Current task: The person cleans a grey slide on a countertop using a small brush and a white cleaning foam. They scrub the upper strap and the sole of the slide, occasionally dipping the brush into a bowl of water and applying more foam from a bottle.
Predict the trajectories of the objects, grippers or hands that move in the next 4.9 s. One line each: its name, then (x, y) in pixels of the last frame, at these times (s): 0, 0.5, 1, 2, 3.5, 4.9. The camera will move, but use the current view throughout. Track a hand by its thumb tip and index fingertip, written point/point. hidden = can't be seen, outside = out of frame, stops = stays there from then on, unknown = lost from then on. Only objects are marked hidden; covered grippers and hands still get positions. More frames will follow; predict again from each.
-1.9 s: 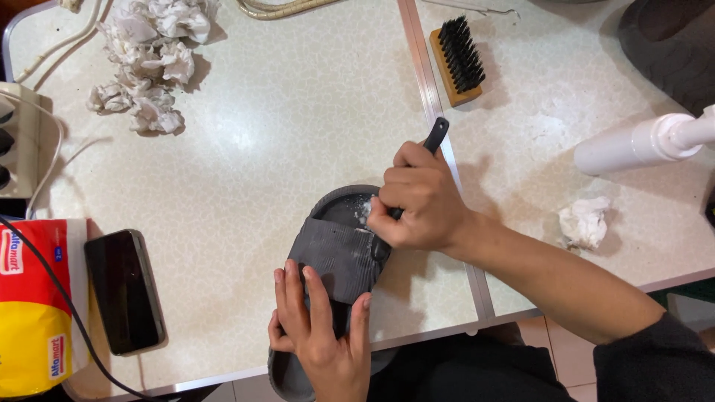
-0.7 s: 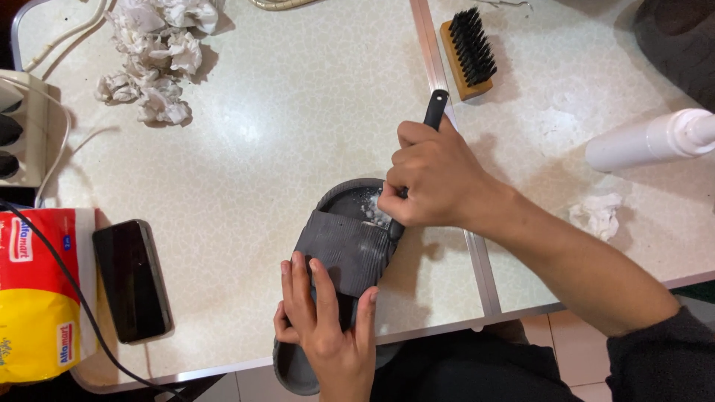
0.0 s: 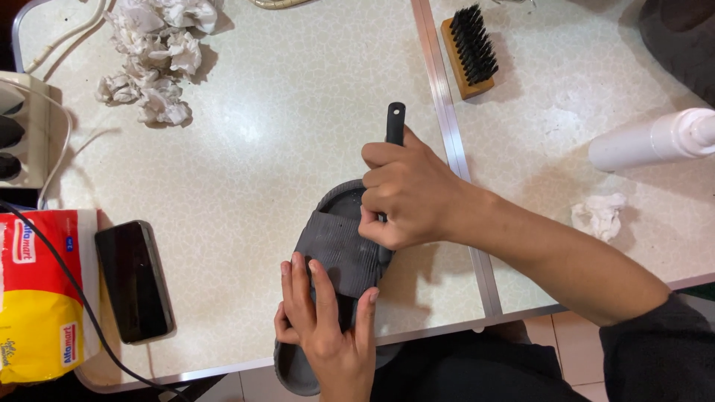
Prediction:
small black long-handled brush: (391, 179) (395, 176) (400, 172) (395, 186) (401, 177) (405, 167)

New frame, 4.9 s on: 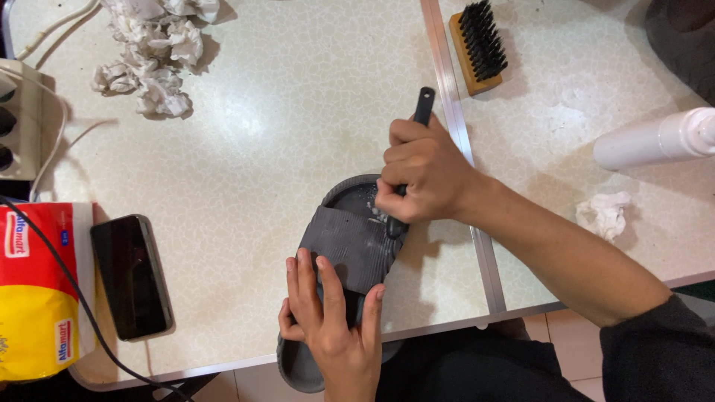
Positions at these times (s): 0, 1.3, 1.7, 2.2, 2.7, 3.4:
small black long-handled brush: (411, 163) (421, 170) (422, 171) (413, 176) (453, 158) (438, 192)
right hand: (386, 181)/(412, 197) (390, 176)/(418, 195) (387, 182)/(415, 201) (386, 184)/(411, 203) (411, 143)/(463, 178) (398, 166)/(468, 184)

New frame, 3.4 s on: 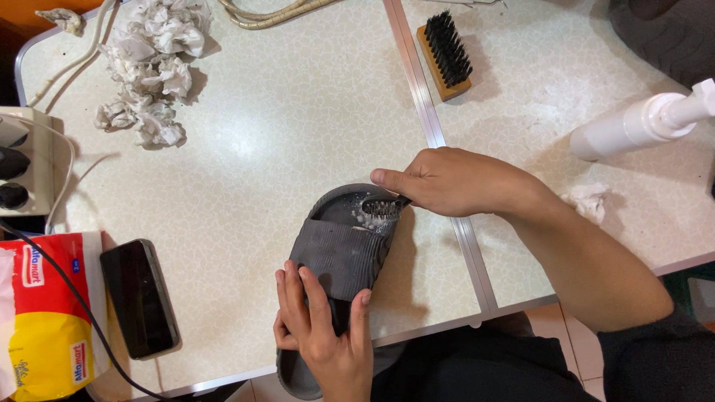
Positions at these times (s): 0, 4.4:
small black long-handled brush: (411, 198) outside
right hand: (372, 176)/(438, 188) outside

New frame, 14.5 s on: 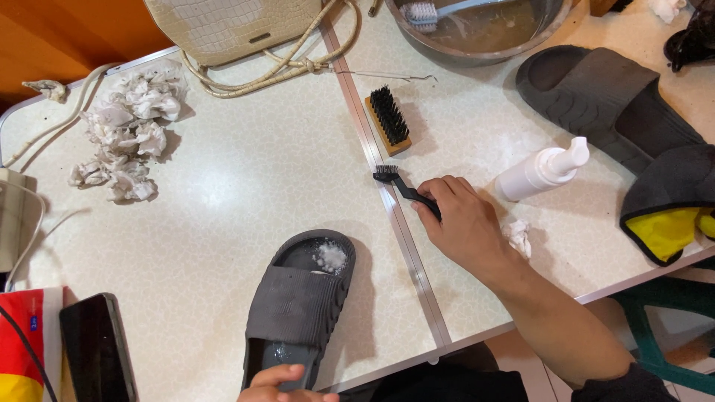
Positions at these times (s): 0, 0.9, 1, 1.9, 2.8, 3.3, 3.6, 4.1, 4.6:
small black long-handled brush: (418, 197) (416, 197) (417, 197) (411, 196) (405, 205) stops
grey slide sandal: (295, 319) (295, 319) (295, 319) (294, 324) (308, 325) stops
crumpled white tissue: (518, 238) (518, 238) (518, 238) (518, 238) (412, 299) (342, 276) (336, 270) (386, 311) (529, 241)
left hand: outside/(303, 394) outside/(295, 373) unknown
right hand: (419, 206)/(423, 195) (418, 205)/(422, 195) (418, 205)/(422, 195) (415, 204)/(417, 191) (433, 290)/(430, 269) (350, 290)/(335, 279) (346, 259)/(327, 252) (394, 295)/(370, 298) (521, 232)/(508, 222)

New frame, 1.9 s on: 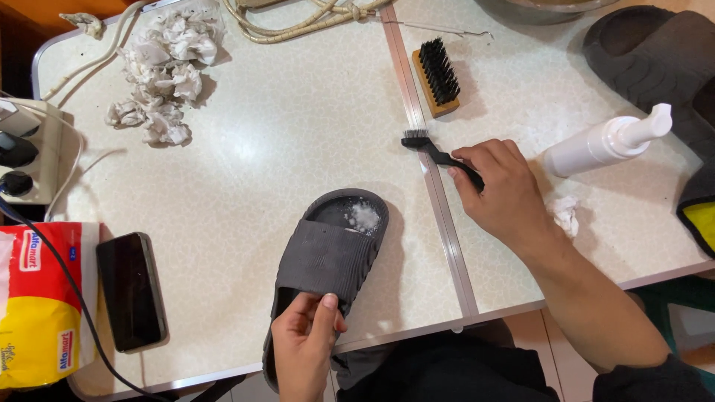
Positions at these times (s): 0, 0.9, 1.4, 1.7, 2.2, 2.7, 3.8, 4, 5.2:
small black long-handled brush: (452, 161) (448, 167) (448, 167) (448, 167) (448, 167) (448, 167) (433, 152) (441, 149) (446, 158)
grey slide sandal: (322, 279) (337, 281) (333, 280) (334, 282) (334, 281) (334, 284) (326, 281) stops
crumpled white tissue: (564, 216) (449, 263) (378, 233) (374, 226) (420, 273) (579, 217) (565, 212) stops
white foam pump bottle: (601, 144) (601, 144) (601, 144) (601, 144) (601, 144) (601, 144) (601, 144) (601, 144) (415, 245)
left hand: (327, 295)/(337, 311) (357, 299)/(362, 326) (358, 298)/(361, 319) (359, 298)/(363, 318) (360, 298)/(362, 321) (358, 296)/(363, 311) (356, 295)/(347, 324) stops
right hand: (456, 169)/(459, 156) (472, 257)/(471, 235) (384, 249)/(370, 236) (384, 217)/(365, 208) (429, 259)/(404, 259) (570, 207)/(557, 196) (453, 164)/(433, 151) (443, 160)/(442, 149) (400, 271)/(379, 228)

